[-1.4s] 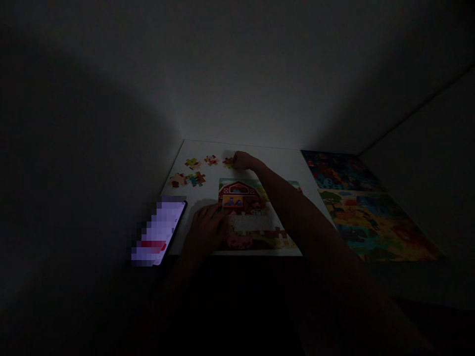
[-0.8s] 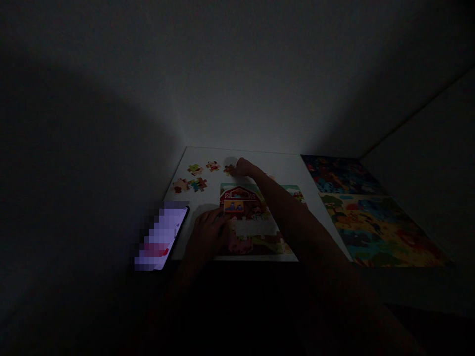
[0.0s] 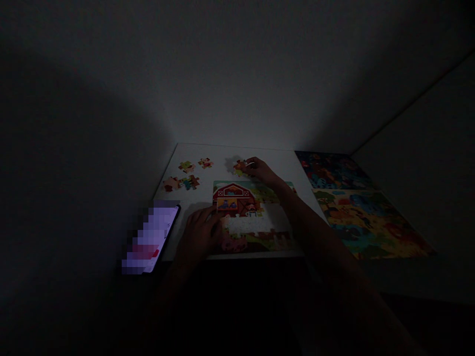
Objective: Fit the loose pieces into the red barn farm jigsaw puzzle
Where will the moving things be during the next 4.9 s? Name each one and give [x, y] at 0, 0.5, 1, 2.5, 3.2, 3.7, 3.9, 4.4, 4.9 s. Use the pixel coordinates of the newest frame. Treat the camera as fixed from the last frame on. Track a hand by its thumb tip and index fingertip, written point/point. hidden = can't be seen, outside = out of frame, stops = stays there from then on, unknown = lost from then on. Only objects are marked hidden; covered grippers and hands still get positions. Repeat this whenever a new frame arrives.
yellow-green puzzle piece: [240, 166] [263, 176] [266, 181] [282, 172] [279, 170] stops
right hand: [243, 170]/[245, 165] [267, 180]/[263, 172] [269, 182]/[266, 175] [281, 174]/[288, 170] [281, 173]/[281, 173] [283, 174]/[281, 174] [283, 175]/[280, 173] [272, 176]/[268, 173] [252, 174]/[254, 165]

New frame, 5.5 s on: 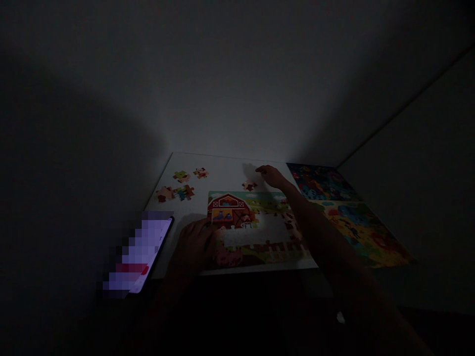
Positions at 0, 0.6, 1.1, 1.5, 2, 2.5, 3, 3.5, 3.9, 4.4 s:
pink, red and green puzzle piece: [201, 173] [201, 173] [200, 173] [206, 176] [214, 174] [242, 183] [267, 207] [266, 212] [263, 212] [263, 215]
right hand: [262, 174]/[254, 172] [227, 179]/[223, 173] [201, 177]/[198, 172] [203, 178]/[210, 170] [213, 177]/[215, 168] [241, 184]/[240, 178] [266, 207]/[262, 199] [264, 217]/[260, 210] [262, 218]/[258, 210] [261, 220]/[258, 213]

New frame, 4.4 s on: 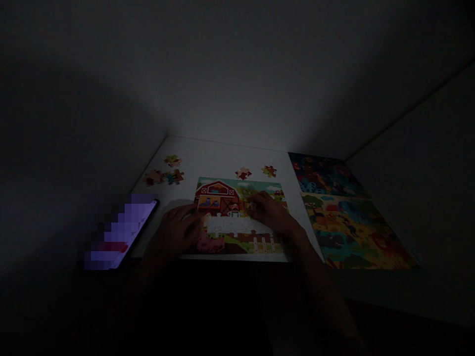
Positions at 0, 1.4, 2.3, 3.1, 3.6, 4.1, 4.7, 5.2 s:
white puzzle piece with brown spots: [243, 173] [243, 173] [243, 173] [243, 173] [245, 172] [247, 171] [251, 168] [253, 170]
right hand: [249, 211]/[247, 203] [252, 205]/[251, 206] [253, 202]/[252, 204] [252, 170]/[250, 168] [241, 176]/[246, 171] [243, 176]/[250, 169] [256, 165]/[260, 166] [259, 174]/[256, 164]

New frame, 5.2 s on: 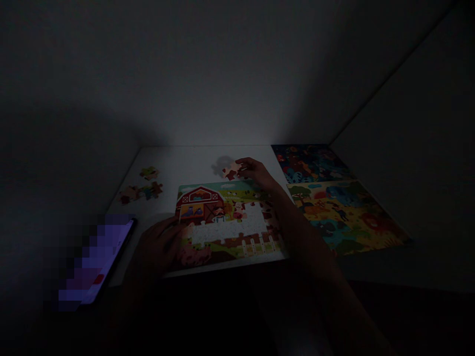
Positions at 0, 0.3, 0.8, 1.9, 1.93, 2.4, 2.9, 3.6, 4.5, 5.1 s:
white puzzle piece with brown spots: [232, 171] [238, 171] [242, 176] [249, 206] [249, 206] [249, 211] [249, 210] [248, 210] hidden hidden
right hand: [240, 174]/[236, 164] [244, 170]/[240, 163] [242, 174]/[243, 170] [250, 203]/[249, 196] [251, 205]/[249, 198] [252, 211]/[251, 201] [252, 210]/[245, 201] [246, 213]/[243, 204] [248, 211]/[246, 205] [253, 208]/[249, 205]

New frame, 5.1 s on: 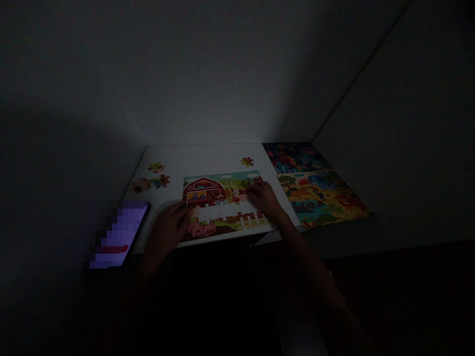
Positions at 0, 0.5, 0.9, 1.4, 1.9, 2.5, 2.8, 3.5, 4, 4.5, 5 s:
right hand: [248, 193]/[245, 192] [244, 195]/[241, 191] [244, 195]/[241, 191] [245, 194]/[243, 192] [254, 159]/[252, 162] [249, 163]/[252, 159] [250, 164]/[252, 160] [198, 178]/[195, 175] [167, 172]/[167, 167] [164, 181]/[162, 173] [164, 190]/[163, 180]

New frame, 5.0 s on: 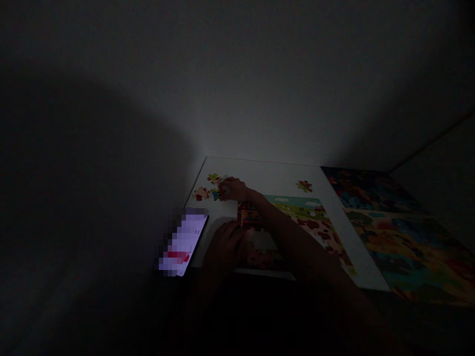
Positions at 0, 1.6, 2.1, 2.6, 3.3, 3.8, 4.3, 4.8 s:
yellow-green puzzle piece: [304, 186] [308, 186] [311, 184] [317, 184] [295, 202] [273, 212] [273, 218] [264, 235]
right hand: [218, 200]/[217, 189] [308, 179]/[312, 185] [318, 182]/[318, 181] [323, 184]/[321, 185] [301, 200]/[299, 195] [276, 215]/[266, 207] [276, 218]/[269, 210] [271, 231]/[265, 226]

